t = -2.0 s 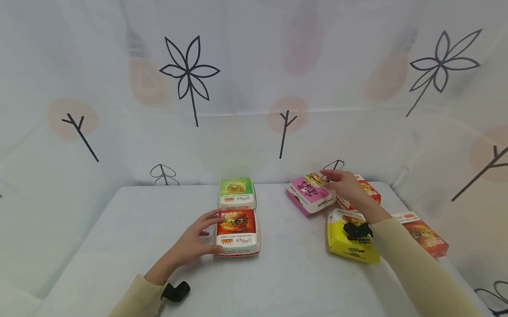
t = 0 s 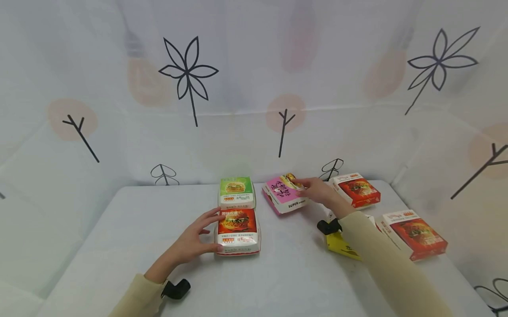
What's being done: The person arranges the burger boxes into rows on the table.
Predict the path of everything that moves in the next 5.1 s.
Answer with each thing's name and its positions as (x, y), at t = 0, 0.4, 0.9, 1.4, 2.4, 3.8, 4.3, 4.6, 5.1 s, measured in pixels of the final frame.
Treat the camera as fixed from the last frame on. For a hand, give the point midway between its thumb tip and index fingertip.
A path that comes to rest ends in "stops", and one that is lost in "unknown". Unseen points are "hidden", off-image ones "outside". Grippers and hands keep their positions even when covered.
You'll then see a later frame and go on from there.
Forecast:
left hand: (232, 232) (230, 219) (245, 187) (267, 177) (283, 189) (284, 194) stops

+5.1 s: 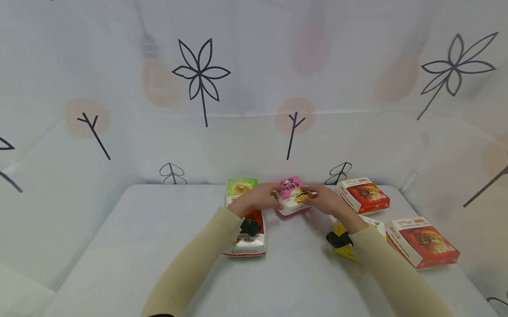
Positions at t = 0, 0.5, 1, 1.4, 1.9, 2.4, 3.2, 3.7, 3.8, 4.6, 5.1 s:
yellow burger box: (360, 240) (360, 240) (360, 240) (360, 240) (360, 240) (360, 240) (360, 240) (360, 240) (360, 240) (362, 239) (348, 240)
right hand: (308, 194) (307, 197) (307, 198) (307, 197) (307, 196) (316, 196) (369, 210) (383, 222) (383, 224) (380, 228) (365, 229)

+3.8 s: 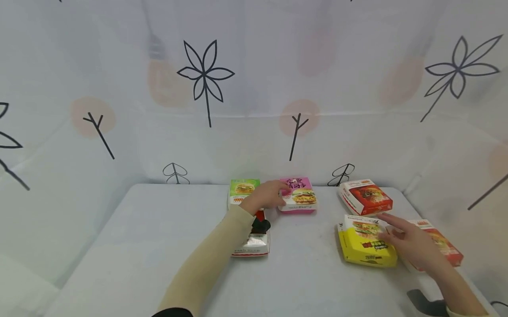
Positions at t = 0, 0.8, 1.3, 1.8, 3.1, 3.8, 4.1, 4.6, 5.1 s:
yellow burger box: (367, 241) (364, 241) (350, 241) (341, 241) (316, 239) stops
left hand: (295, 198) (295, 199) (295, 199) (296, 199) (296, 198) (292, 197) (292, 205) (307, 231) (310, 244)
right hand: (386, 226) (383, 230) (368, 230) (357, 231) (331, 229) stops

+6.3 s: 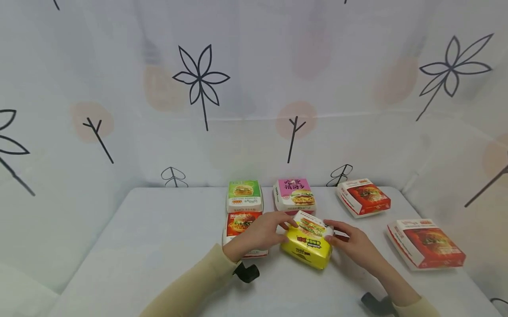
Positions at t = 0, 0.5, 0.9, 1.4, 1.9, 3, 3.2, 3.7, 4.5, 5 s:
left hand: (300, 234) (302, 234) (305, 232) (309, 232) (310, 232) (308, 226) (305, 228) (304, 239) (301, 234) (302, 232)

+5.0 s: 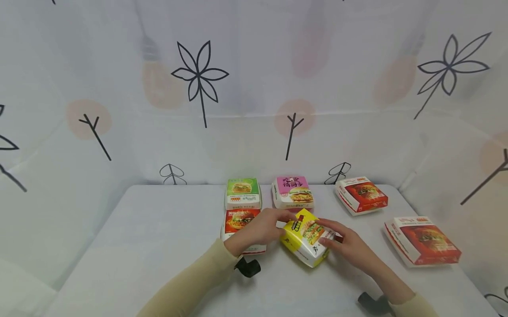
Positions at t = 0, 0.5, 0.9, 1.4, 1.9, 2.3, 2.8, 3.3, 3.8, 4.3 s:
left hand: (300, 229) (303, 228) (307, 233) (312, 235) (313, 239) stops
right hand: (324, 230) (323, 232) (320, 232) (323, 233) (321, 235) (320, 236) (321, 236) (332, 228) (373, 192) (385, 183)

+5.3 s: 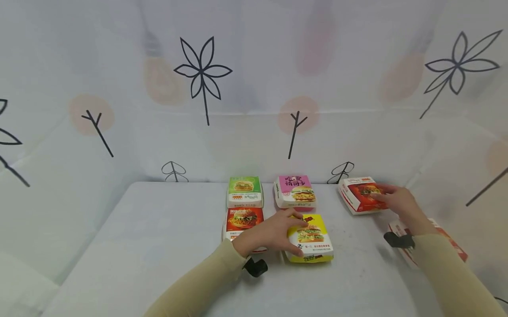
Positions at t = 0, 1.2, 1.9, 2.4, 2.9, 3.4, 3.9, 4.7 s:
red and white burger box: (364, 195) (348, 194) stops
left hand: (315, 241) (315, 239) (336, 196) (344, 194) (349, 200) stops
right hand: (386, 190) (368, 189) stops

